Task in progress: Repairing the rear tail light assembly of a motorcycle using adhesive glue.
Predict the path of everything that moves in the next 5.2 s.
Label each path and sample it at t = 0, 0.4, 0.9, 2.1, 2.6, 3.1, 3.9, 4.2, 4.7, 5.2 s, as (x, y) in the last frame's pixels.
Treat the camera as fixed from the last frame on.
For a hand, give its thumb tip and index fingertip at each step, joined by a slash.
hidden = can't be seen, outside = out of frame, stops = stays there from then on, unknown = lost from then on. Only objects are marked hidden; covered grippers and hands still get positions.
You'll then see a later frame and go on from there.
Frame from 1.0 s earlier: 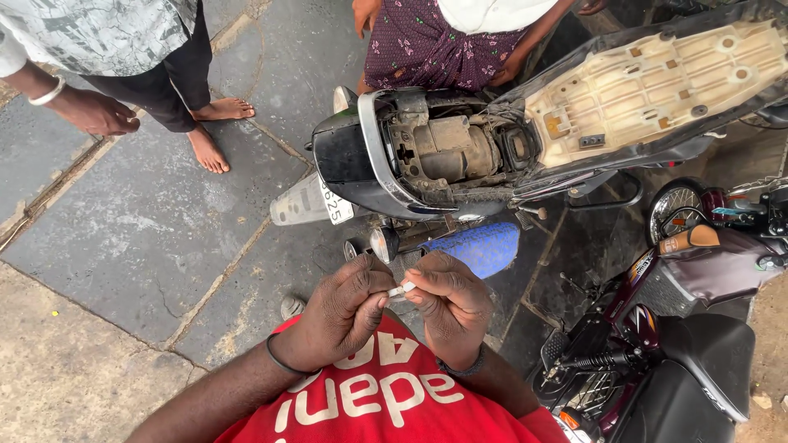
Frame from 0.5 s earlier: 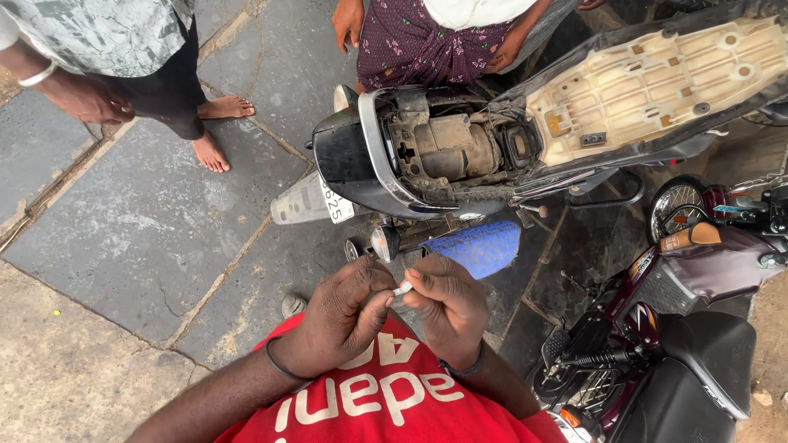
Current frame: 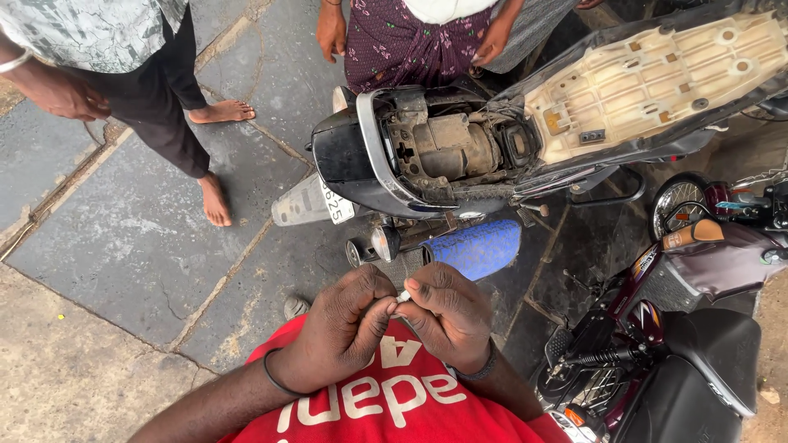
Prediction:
small white glue bottle: (405, 295) (405, 298) (392, 279) (369, 189) (376, 100) (418, 37) (456, 53) (453, 45) (427, 105) (387, 145)
left hand: (393, 304)/(389, 305) (394, 306)/(390, 309) (379, 286)/(381, 291) (375, 205)/(374, 179) (368, 118)/(364, 101) (382, 9)/(387, 5) outside outside outside (480, 36)/(472, 39)
right hand: (397, 311)/(406, 283) (396, 313)/(407, 284) (387, 299)/(398, 268) (373, 199)/(379, 192) (378, 112)/(386, 97) (403, 38)/(415, 34) (450, 40)/(458, 49) (449, 39)/(460, 46) (423, 95)/(428, 109) (391, 143)/(385, 145)

